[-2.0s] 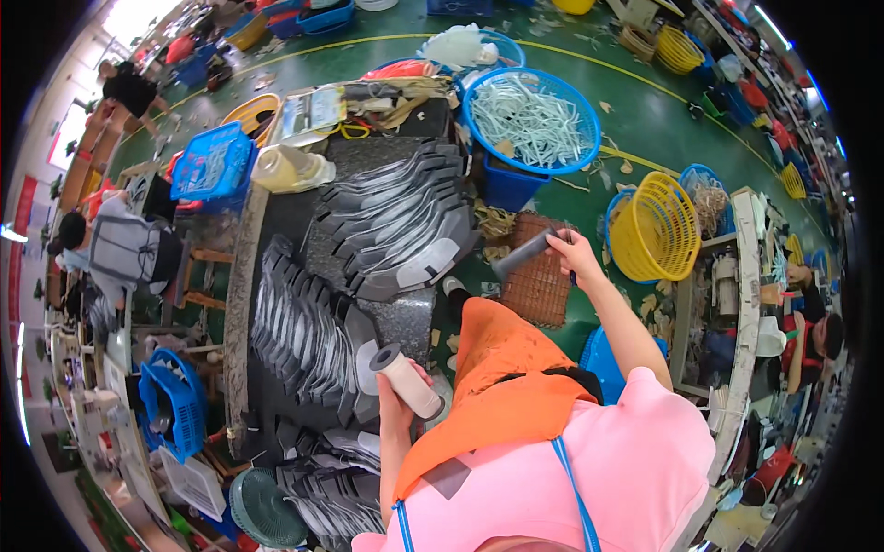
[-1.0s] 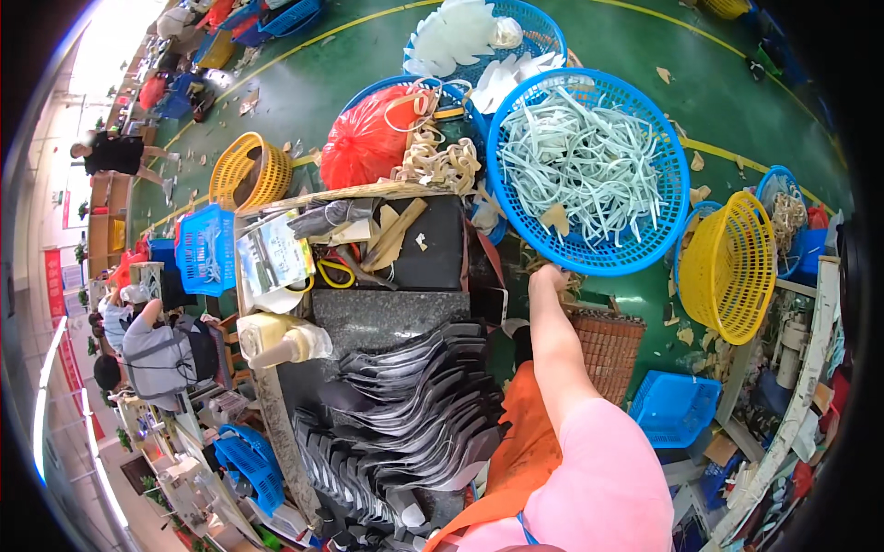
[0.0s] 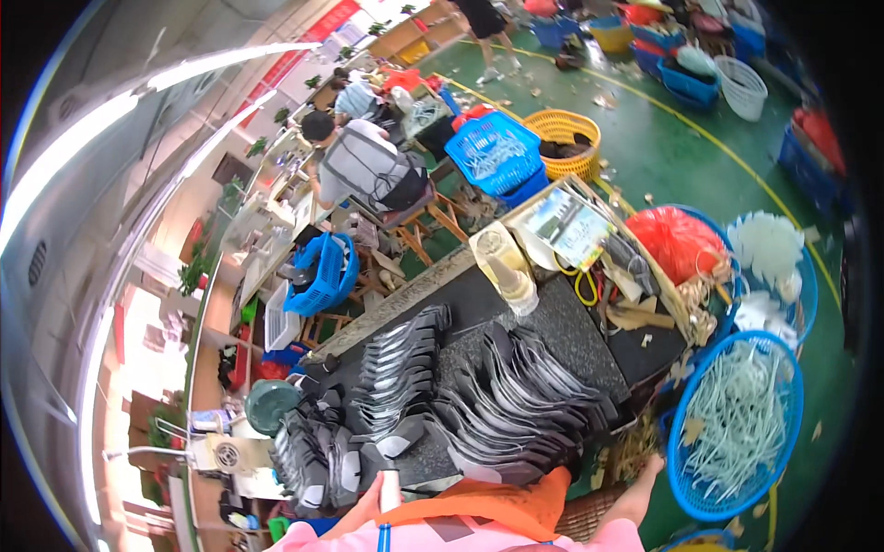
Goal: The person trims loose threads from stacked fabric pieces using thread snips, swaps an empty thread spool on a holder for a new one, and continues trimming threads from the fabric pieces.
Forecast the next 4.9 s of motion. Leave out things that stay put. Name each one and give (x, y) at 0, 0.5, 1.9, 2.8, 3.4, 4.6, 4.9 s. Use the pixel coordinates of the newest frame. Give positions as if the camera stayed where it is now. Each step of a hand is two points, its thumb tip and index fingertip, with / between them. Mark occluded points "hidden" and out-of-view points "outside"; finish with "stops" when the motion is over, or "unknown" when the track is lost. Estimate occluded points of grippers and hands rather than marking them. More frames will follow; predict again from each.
blue-handled thread snips: hidden hidden (333, 412) (321, 429) (316, 422) (335, 411) (329, 420)
right hand: (653, 452)/(653, 453) (670, 437)/(682, 438) (318, 418)/(332, 399) (310, 436)/(314, 417) (307, 429)/(309, 409) (333, 398)/(328, 400) (327, 425)/(324, 426)

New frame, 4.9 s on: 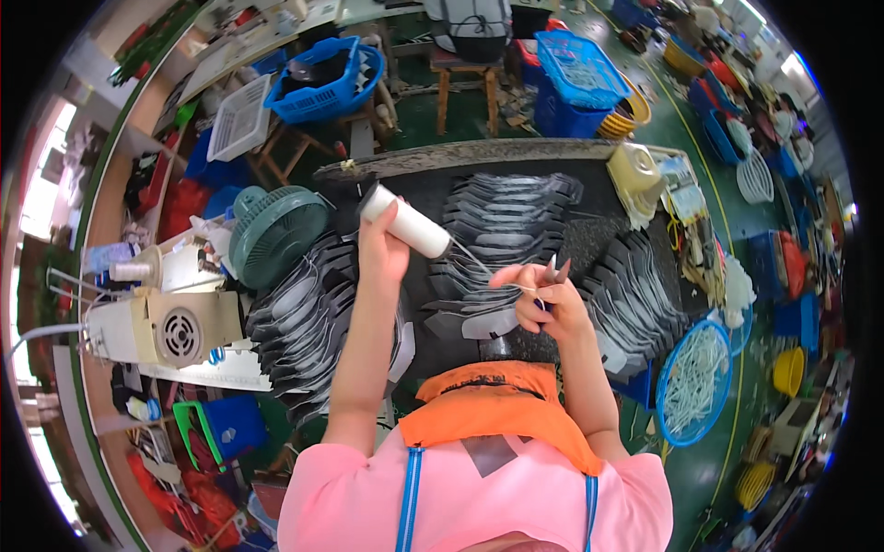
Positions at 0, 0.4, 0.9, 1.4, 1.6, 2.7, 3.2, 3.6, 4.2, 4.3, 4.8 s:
full white thread spool: (406, 224) (332, 118) (341, 146) stops
blue-handled thread snips: (552, 280) (410, 167) (428, 239) (551, 303) (535, 272) (543, 235) (469, 257) (509, 273) (526, 241) (549, 226) (464, 242)
left hand: (393, 204)/(387, 192) (349, 126)/(327, 111) (404, 211)/(402, 197) (495, 342)/(499, 352) (484, 282)/(487, 287) (448, 255)/(432, 248) (439, 257)/(435, 255) (489, 273)/(488, 269) (456, 243)/(449, 239) (448, 241)/(434, 231) (427, 263)/(428, 259)
right hand: (530, 287)/(525, 288) (405, 180)/(409, 182) (429, 252)/(430, 259) (535, 314)/(534, 315) (526, 275)/(522, 260) (533, 244)/(543, 235) (455, 266)/(458, 255) (499, 283)/(501, 282) (531, 242)/(539, 240) (537, 233)/(546, 225) (455, 254)/(455, 242)

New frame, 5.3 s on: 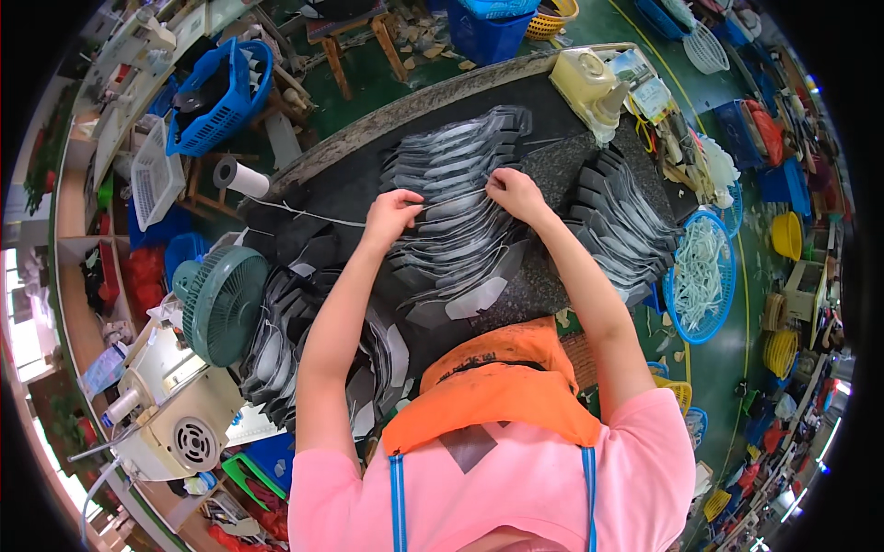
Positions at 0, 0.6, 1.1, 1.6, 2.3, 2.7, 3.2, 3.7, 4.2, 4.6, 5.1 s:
blue-handled thread snips: (497, 185) (462, 214) (430, 242) (491, 175) (409, 189) (467, 227) (482, 171) (407, 174) (471, 246) (495, 164) (497, 135)
left hand: (425, 209)/(424, 205) (394, 205)/(380, 209) (427, 264)/(420, 259) (419, 199)/(421, 193) (359, 211)/(356, 206) (452, 235)/(446, 228) (414, 188)/(402, 190) (367, 184)/(356, 182) (467, 282)/(462, 276) (418, 185)/(417, 185) (398, 174)/(376, 173)
right hand: (489, 188)/(491, 190) (452, 186)/(453, 172) (420, 251)/(423, 246) (489, 178)/(492, 178) (408, 197)/(410, 192) (460, 247)/(464, 246) (478, 173)/(486, 171) (415, 185)/(415, 174) (457, 254)/(458, 265) (489, 168)/(491, 169) (487, 145)/(499, 134)

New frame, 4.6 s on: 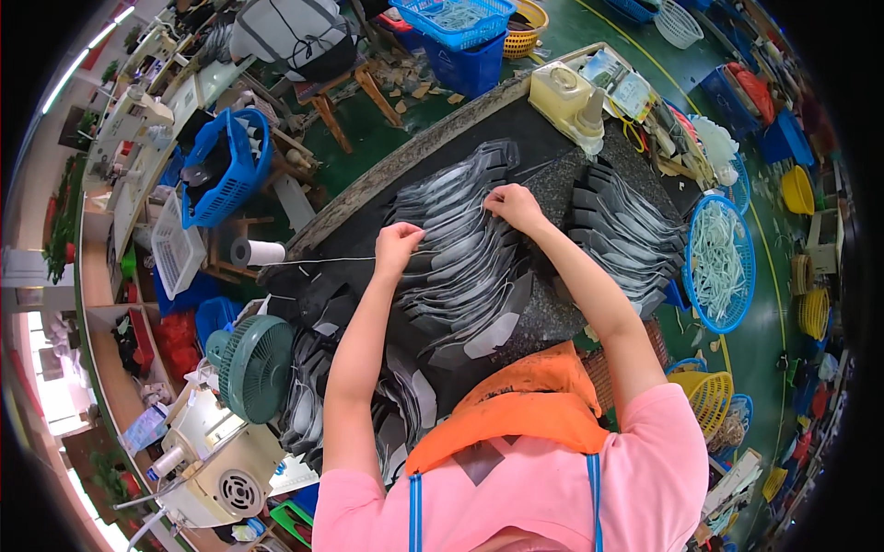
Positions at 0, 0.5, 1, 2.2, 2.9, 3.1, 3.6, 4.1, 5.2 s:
blue-handled thread snips: (492, 201) (489, 172) (406, 212) (473, 184) (406, 217) (407, 215) (477, 165) hidden (466, 168)
left hand: (422, 234)/(422, 234) (403, 225)/(383, 227) (365, 240)/(363, 236) (420, 223)/(418, 215) (389, 223)/(383, 219) (391, 228)/(386, 225) (414, 203)/(414, 196) (389, 214)/(371, 216) (416, 202)/(413, 198)
right hand: (487, 206)/(489, 207) (481, 183)/(491, 170) (411, 220)/(412, 214) (470, 192)/(480, 188) (414, 226)/(412, 218) (406, 225)/(402, 213) (472, 174)/(478, 175) (446, 181)/(446, 170) (471, 172)/(474, 170)

